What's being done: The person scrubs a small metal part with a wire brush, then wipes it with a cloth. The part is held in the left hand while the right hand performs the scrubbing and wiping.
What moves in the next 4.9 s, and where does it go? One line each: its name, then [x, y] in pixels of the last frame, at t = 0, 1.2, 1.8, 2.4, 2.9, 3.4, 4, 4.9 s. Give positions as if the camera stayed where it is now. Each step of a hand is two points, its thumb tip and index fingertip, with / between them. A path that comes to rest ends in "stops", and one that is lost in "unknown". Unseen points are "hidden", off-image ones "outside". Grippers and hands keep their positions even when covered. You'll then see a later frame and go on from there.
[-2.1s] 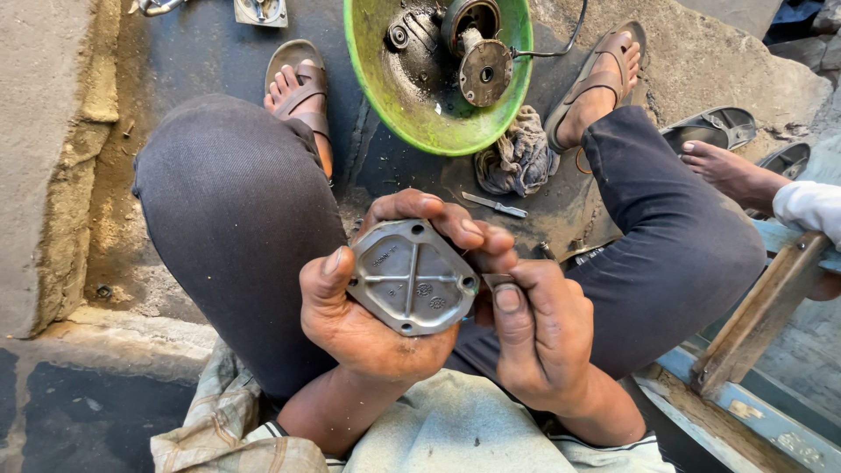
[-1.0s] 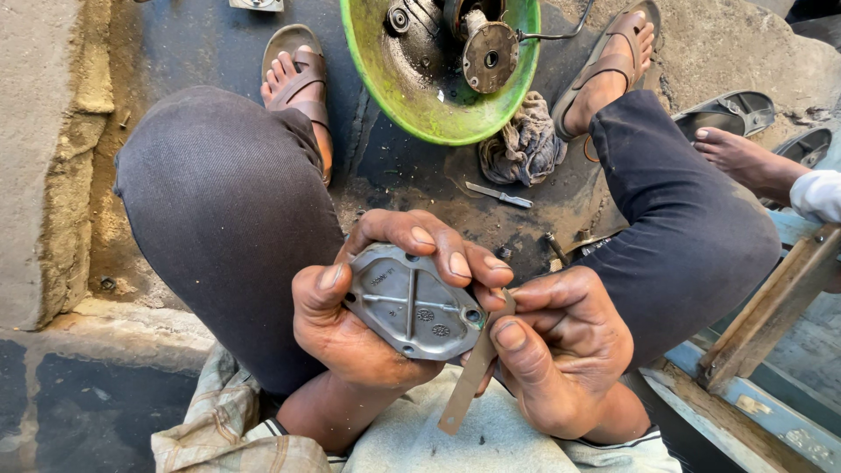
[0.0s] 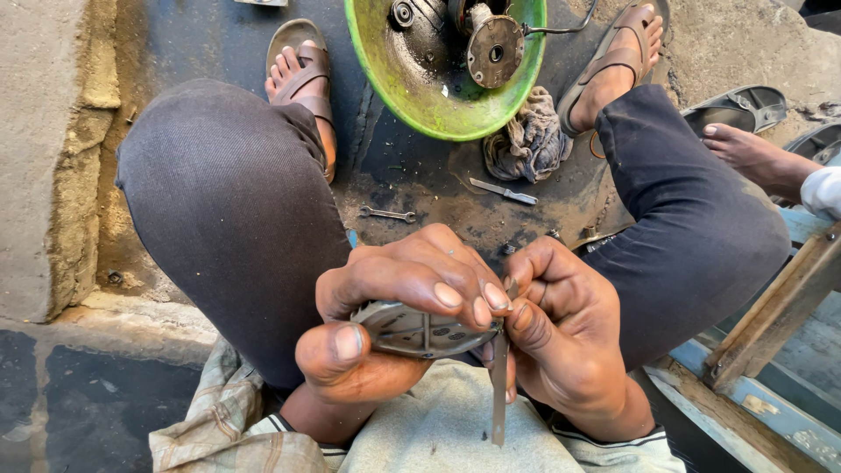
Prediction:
ribbed metal cover plate: [423, 330] [439, 297] [443, 302] [436, 267] [433, 261] [426, 278] [423, 285] [399, 265]
thin flat metal blade: [501, 368] [514, 304] [501, 326] [509, 279] [516, 278] [516, 290] [493, 293] [454, 294]
left hand: [353, 335]/[453, 304] [381, 243]/[464, 251] [396, 239]/[481, 256] [387, 189]/[471, 210] [350, 188]/[443, 193] [342, 227]/[452, 229] [361, 211]/[487, 192] [315, 231]/[423, 213]
right hand: [522, 303]/[513, 285] [522, 305]/[543, 288] [500, 315]/[522, 302] [527, 291]/[536, 259] [508, 287]/[538, 258] [508, 279]/[532, 282] [487, 286]/[519, 286] [473, 284]/[477, 288]

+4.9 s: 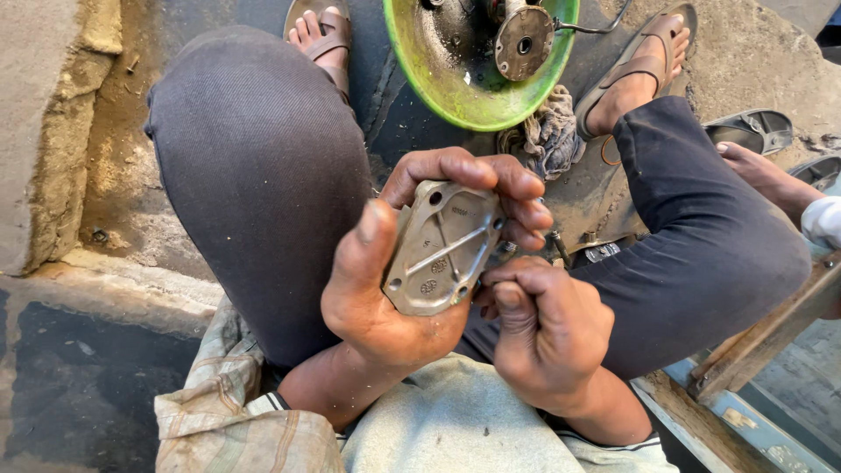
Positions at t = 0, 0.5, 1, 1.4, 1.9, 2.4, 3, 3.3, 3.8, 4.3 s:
ribbed metal cover plate: [444, 248] [458, 260] [456, 260] [459, 266] [460, 260] [458, 258] [462, 258] [470, 259] [453, 260] [453, 257]
thin flat metal blade: [478, 285] hidden hidden hidden hidden hidden hidden hidden [506, 297] [502, 300]
left hand: [362, 203]/[471, 197] [430, 284]/[499, 230] [425, 276]/[495, 221] [422, 297]/[511, 236] [428, 288]/[512, 232] [424, 275]/[502, 222] [427, 267]/[506, 211] [440, 271]/[516, 217] [416, 254]/[497, 202] [415, 252]/[497, 195]
right hand: [500, 277]/[502, 281] [499, 283]/[504, 289] [490, 288]/[489, 295] [511, 295]/[517, 274] [506, 286]/[509, 287] [498, 293]/[499, 291] [503, 291]/[496, 287] [512, 285]/[509, 284] [512, 273]/[510, 265] [506, 283]/[521, 297]

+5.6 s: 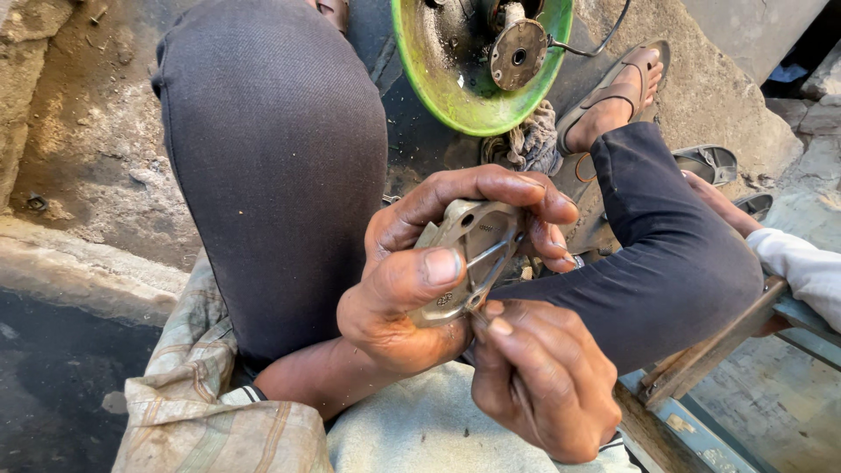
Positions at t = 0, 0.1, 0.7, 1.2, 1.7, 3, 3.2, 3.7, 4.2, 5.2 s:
ribbed metal cover plate: [476, 258] [478, 258] [477, 256] [472, 261] [446, 296] [449, 325] [453, 308] [446, 318] [445, 329] [454, 328]
thin flat metal blade: [513, 374] [520, 369] [519, 338] [499, 302] [497, 319] [498, 333] [502, 334] [509, 332] [502, 333] hidden
left hand: [444, 259]/[518, 203] [445, 258]/[518, 203] [442, 244]/[522, 199] [441, 255]/[498, 229] [404, 315]/[460, 268] [428, 360]/[480, 316] [418, 327]/[470, 289] [417, 345]/[474, 303] [416, 366]/[471, 319] [413, 405]/[475, 366]
right hand: [493, 301]/[509, 311] [499, 297]/[515, 308] [496, 300]/[516, 299] [505, 306]/[529, 302] [512, 326]/[531, 305] [501, 330]/[524, 319] [501, 339]/[531, 294] [512, 327]/[506, 321] [501, 326]/[498, 321] [449, 322]/[454, 314]

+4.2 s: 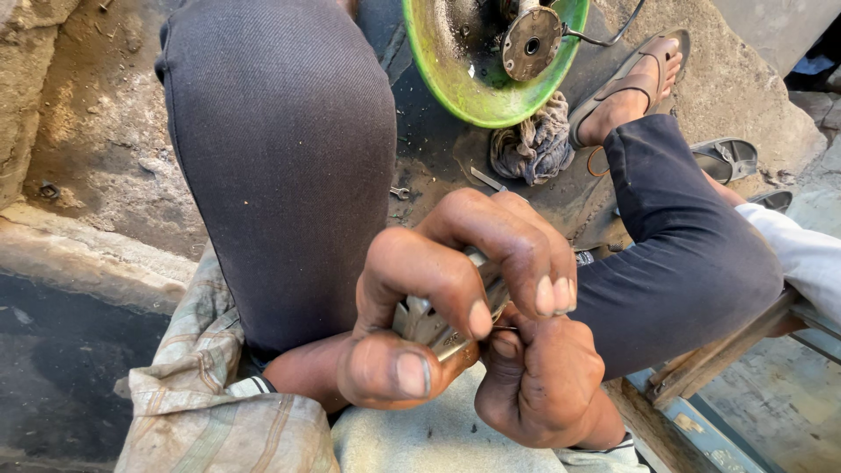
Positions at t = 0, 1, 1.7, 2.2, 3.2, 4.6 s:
ribbed metal cover plate: [443, 322] [453, 321] [449, 333] [460, 306] [494, 271] [494, 272]
thin flat metal blade: [506, 328] hidden hidden hidden [509, 311] [504, 310]
left hand: [411, 360]/[471, 312] [409, 400]/[474, 360] [426, 410]/[513, 352] [443, 322]/[511, 303] [471, 257]/[546, 257] [467, 251]/[542, 244]
right hand: [505, 321]/[501, 316] [451, 316]/[457, 307] [456, 307]/[463, 289] [498, 316]/[507, 293] [515, 303]/[517, 310] [502, 310]/[506, 304]

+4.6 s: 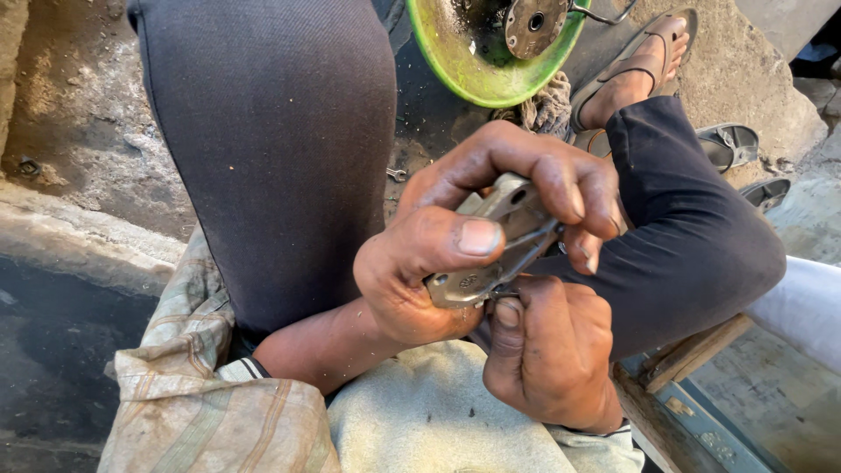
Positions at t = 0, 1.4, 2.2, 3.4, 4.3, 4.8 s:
thin flat metal blade: [505, 293] [511, 292] [515, 296] hidden hidden [536, 289]
left hand: [473, 227]/[551, 221] [445, 239]/[534, 223] [451, 242]/[562, 214] [454, 257]/[547, 233] [414, 194]/[550, 205] [429, 187]/[573, 165]
right hand: [502, 292]/[506, 287] [509, 289]/[504, 282] [524, 290]/[518, 276] [493, 294]/[492, 277] [562, 278]/[578, 227] [555, 279]/[572, 231]

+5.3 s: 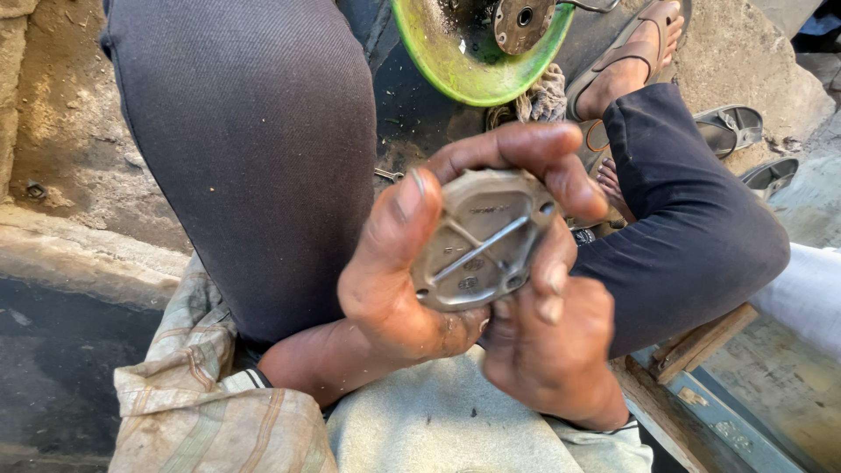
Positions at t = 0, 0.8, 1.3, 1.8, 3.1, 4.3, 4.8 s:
ribbed metal cover plate: [481, 242] [484, 255] [474, 269] [472, 277] [476, 271] [471, 263] [478, 272]
thin flat metal blade: [529, 286] [524, 280] hidden hidden hidden [512, 299] hidden
left hand: [402, 186]/[544, 162] [409, 230]/[554, 171] [386, 261]/[535, 205] [378, 270]/[522, 223] [392, 237]/[540, 208] [388, 211]/[538, 186] [397, 247]/[548, 221]
right hand: [516, 280]/[522, 262] [537, 270]/[561, 245] [531, 279]/[542, 268] [511, 289]/[513, 305] [518, 291]/[521, 291] [526, 291]/[537, 301] [515, 293]/[523, 295]

